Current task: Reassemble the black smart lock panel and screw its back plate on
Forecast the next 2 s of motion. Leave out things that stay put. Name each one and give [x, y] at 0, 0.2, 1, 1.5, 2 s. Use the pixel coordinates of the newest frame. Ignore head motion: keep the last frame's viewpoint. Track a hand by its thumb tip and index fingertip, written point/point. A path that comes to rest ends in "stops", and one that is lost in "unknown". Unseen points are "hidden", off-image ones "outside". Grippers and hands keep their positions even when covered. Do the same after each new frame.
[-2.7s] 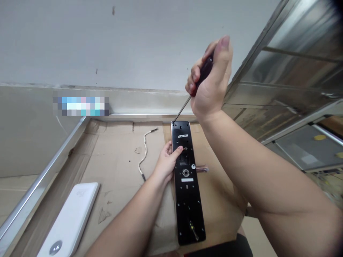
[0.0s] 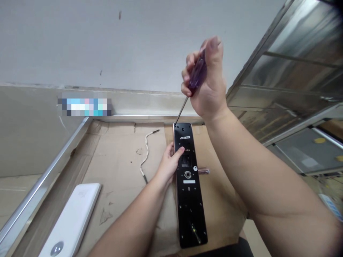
right hand: [230, 17]/[206, 56] [222, 16]/[193, 59] [219, 16]/[195, 62] [207, 30]/[187, 65] [226, 14]/[202, 59]

